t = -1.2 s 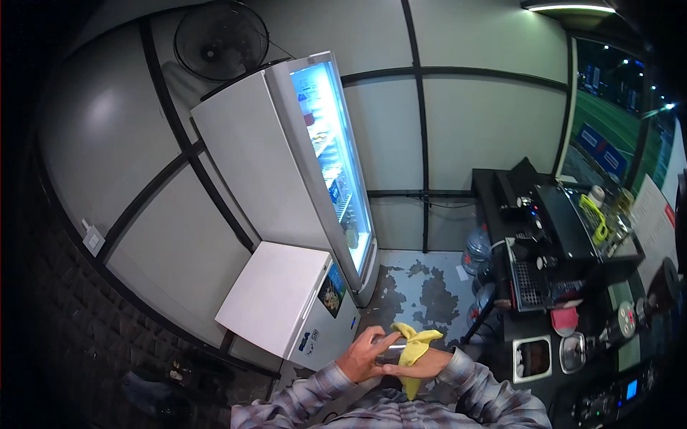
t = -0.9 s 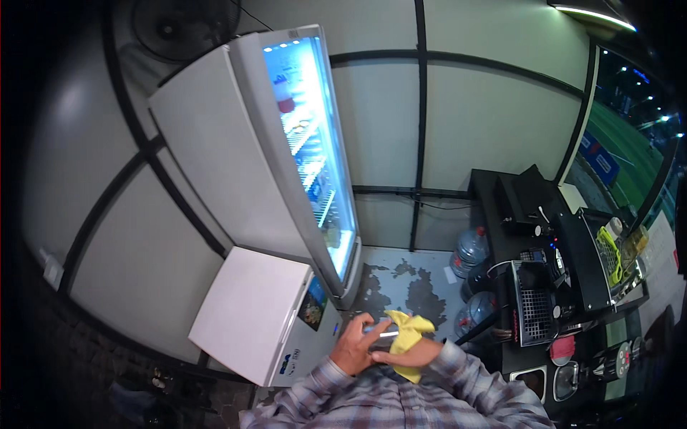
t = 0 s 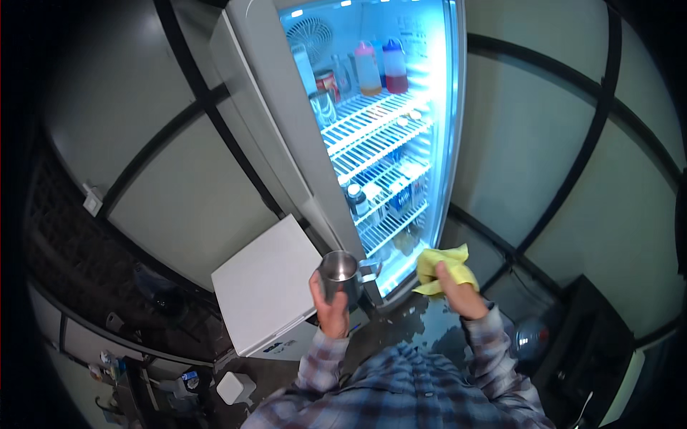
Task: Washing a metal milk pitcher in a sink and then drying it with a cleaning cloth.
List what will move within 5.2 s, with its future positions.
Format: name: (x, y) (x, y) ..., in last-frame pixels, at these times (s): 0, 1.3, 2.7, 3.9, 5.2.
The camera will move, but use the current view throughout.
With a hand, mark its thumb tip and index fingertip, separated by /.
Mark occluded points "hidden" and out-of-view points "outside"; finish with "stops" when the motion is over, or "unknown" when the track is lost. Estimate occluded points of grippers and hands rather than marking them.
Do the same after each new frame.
yellow cleaning cloth: (443, 268) (461, 244) outside outside outside
left hand: (340, 295)/(321, 268) (509, 205)/(529, 201) unknown
right hand: (438, 265)/(428, 265) (447, 233)/(438, 233) outside outside (123, 424)/outside

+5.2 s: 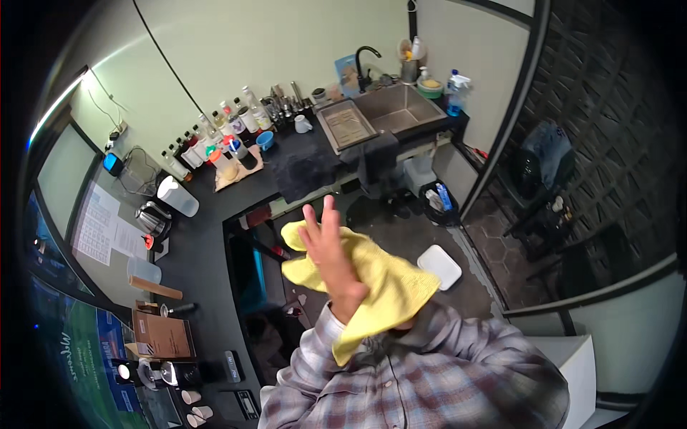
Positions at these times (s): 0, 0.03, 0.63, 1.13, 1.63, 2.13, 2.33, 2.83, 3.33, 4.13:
yellow cleaning cloth: (376, 284) (366, 273) (327, 142) (271, 211) (250, 341) (262, 427) outside outside outside hidden
left hand: (367, 293)/(334, 221) (376, 281)/(336, 205) (286, 145)/(316, 120) (310, 186)/(265, 177) (297, 330)/(235, 301) (277, 411)/(233, 424) outside outside outside unknown
right hand: (417, 210)/(365, 218) (396, 213)/(343, 220) (329, 120)/(298, 132) (238, 203)/(221, 231) (246, 327)/(217, 341) (236, 421)/outside outside outside outside unknown

